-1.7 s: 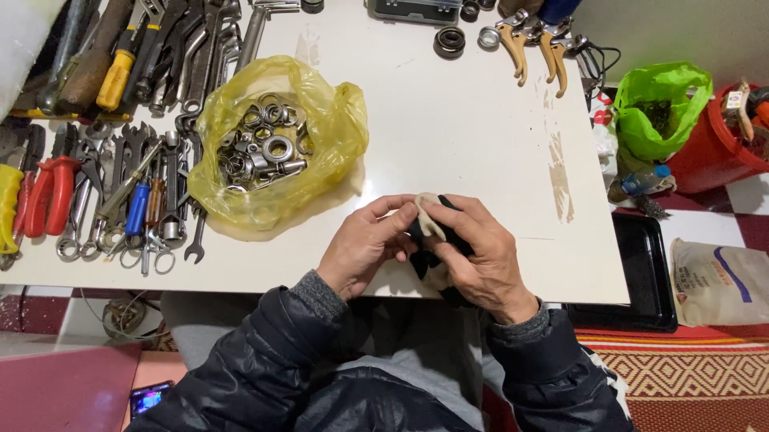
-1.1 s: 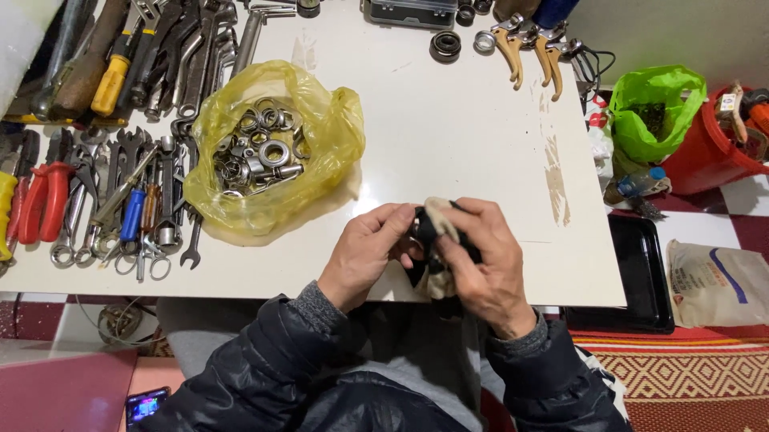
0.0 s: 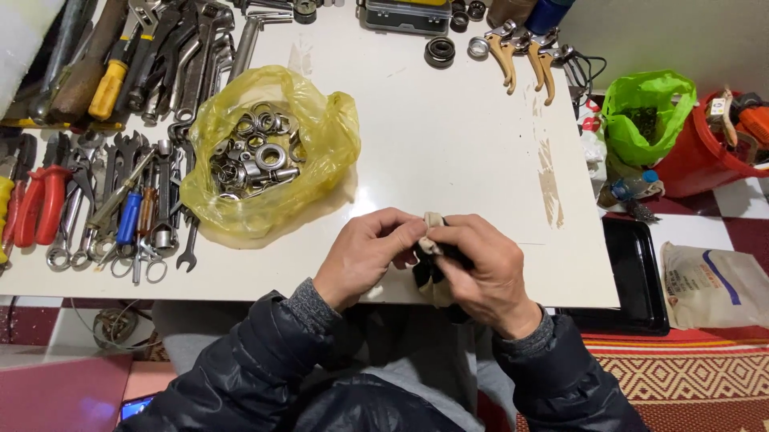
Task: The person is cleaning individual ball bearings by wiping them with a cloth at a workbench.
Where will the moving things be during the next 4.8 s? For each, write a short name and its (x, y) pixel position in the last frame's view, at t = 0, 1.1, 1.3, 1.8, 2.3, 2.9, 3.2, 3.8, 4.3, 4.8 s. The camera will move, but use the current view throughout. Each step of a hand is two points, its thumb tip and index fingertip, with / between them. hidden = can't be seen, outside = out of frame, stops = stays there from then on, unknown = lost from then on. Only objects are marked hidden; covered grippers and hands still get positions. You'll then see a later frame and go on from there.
dark steel bearing ring: hidden hidden (417, 247) hidden hidden (434, 226) (435, 231) (432, 223) stops
left hand: (427, 221)/(425, 231) (425, 220)/(426, 251) (417, 215)/(424, 257) (440, 245)/(431, 222) (445, 242)/(435, 215) (437, 238)/(439, 201) (433, 228)/(441, 215) (438, 234)/(439, 208) (440, 242)/(437, 203) (433, 231)/(433, 204)
right hand: (436, 247)/(427, 236) (436, 247)/(423, 230) (437, 250)/(423, 242) (435, 243)/(428, 227) (440, 242)/(437, 231) (450, 229)/(447, 227) (444, 235)/(441, 223) (450, 232)/(447, 222) (451, 229)/(449, 217) (444, 229)/(442, 218)

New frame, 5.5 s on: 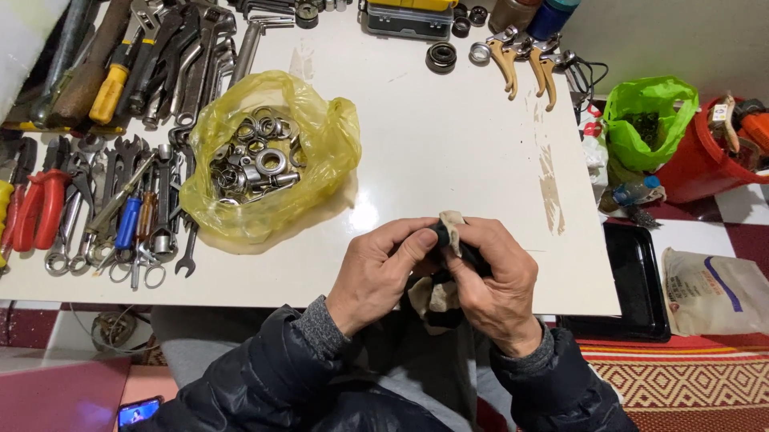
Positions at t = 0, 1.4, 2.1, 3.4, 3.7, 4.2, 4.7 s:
dark steel bearing ring: (439, 236) hidden (417, 229) (410, 229) (412, 230) (407, 223) hidden
left hand: (434, 232)/(444, 222) (422, 232)/(425, 216) (401, 222)/(423, 203) (393, 222)/(416, 208) (396, 227)/(414, 208) (391, 220)/(408, 204) (426, 240)/(437, 231)
right hand: (444, 239)/(443, 229) (441, 238)/(437, 225) (465, 217)/(468, 203) (453, 232)/(456, 220) (452, 232)/(455, 221) (454, 234)/(455, 222) (446, 235)/(448, 224)

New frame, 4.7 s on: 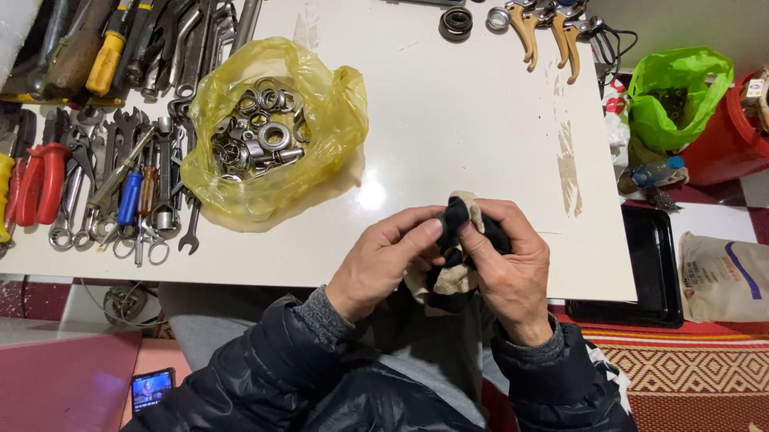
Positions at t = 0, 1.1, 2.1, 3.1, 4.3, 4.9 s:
black and beige striped cloth: (454, 254) (454, 275) (458, 267) (459, 255) (484, 174) (450, 198)
dark steel bearing ring: hidden hidden (445, 223) (427, 231) (375, 211) (400, 176)
left hand: (437, 223)/(449, 214) (444, 237)/(448, 208) (449, 229)/(450, 209) (420, 208)/(440, 241) (370, 208)/(372, 194) (389, 172)/(407, 159)
right hand: (460, 218)/(462, 206) (465, 243)/(457, 210) (464, 238)/(463, 218) (457, 246)/(449, 217) (503, 126)/(511, 96) (448, 210)/(450, 184)

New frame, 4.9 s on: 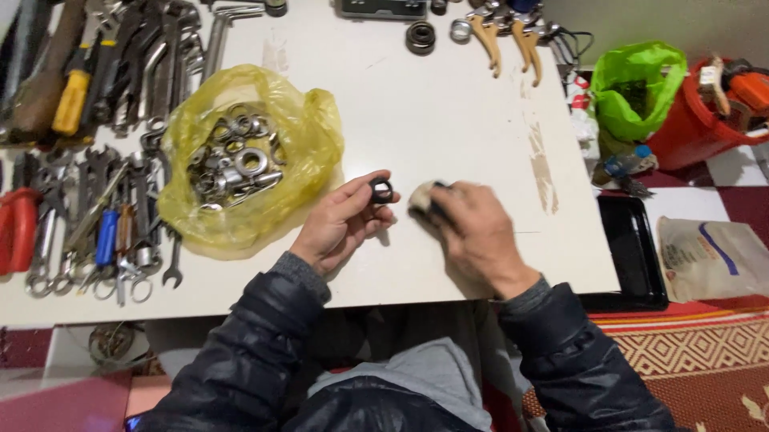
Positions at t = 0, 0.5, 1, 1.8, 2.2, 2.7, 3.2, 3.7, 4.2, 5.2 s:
black and beige striped cloth: (430, 206) (400, 220) (393, 226) (390, 237) (408, 233) (414, 231) (415, 231) (411, 232) (400, 241) (405, 239)
dark steel bearing ring: (380, 190) (386, 189) hidden hidden (391, 197) (395, 198) (396, 197) (395, 196) hidden hidden
left hand: (368, 187)/(385, 172) (378, 198)/(388, 179) (381, 197)/(386, 174) (390, 207)/(401, 193) (390, 206)/(396, 185) (390, 205)/(393, 181) (392, 206)/(394, 180) (392, 205)/(391, 176) (396, 206)/(400, 192) (397, 207)/(396, 188)
right hand: (429, 218)/(428, 193) (400, 174)/(409, 149) (391, 174)/(398, 160) (386, 204)/(392, 188) (415, 183)/(420, 172) (419, 175)/(424, 168) (421, 178)/(427, 169) (415, 176)/(421, 173) (398, 199)/(403, 184) (406, 191)/(411, 183)

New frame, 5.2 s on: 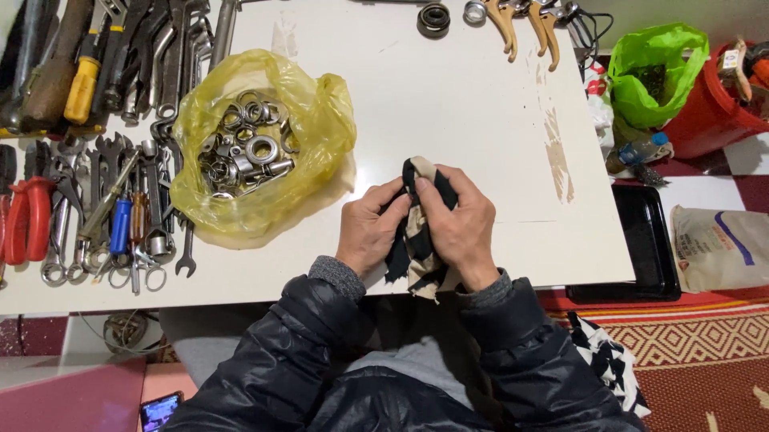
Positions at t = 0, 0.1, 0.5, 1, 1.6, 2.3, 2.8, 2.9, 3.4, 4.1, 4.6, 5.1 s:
right hand: (420, 179)/(425, 171) (420, 172)/(423, 170) (423, 170)/(424, 168) (418, 179)/(427, 167) (424, 170)/(425, 165) (407, 186)/(411, 169) (426, 170)/(423, 172) (428, 171)/(428, 171) (415, 198)/(423, 181) (431, 177)/(434, 167) stops

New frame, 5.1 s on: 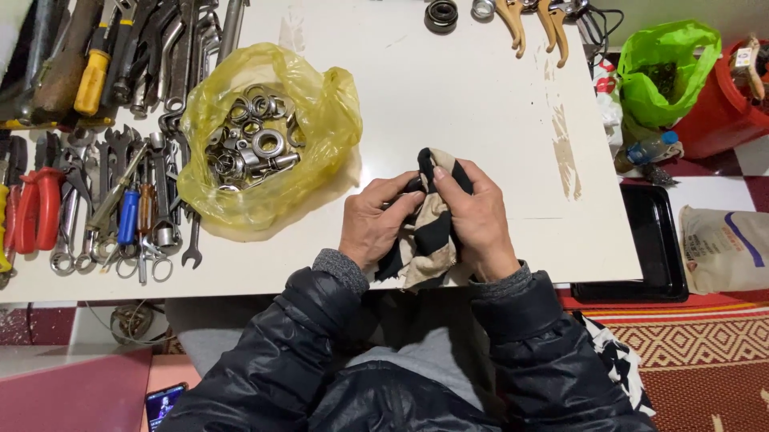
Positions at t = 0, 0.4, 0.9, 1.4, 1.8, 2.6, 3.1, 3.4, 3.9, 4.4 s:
right hand: (431, 168)/(431, 160) (439, 168)/(441, 162) (432, 172)/(436, 163) (438, 171)/(444, 163) (435, 173)/(442, 165) (421, 192)/(432, 169) (426, 189)/(433, 169) (431, 165)/(430, 169) (429, 174)/(433, 165) (425, 165)/(427, 161)

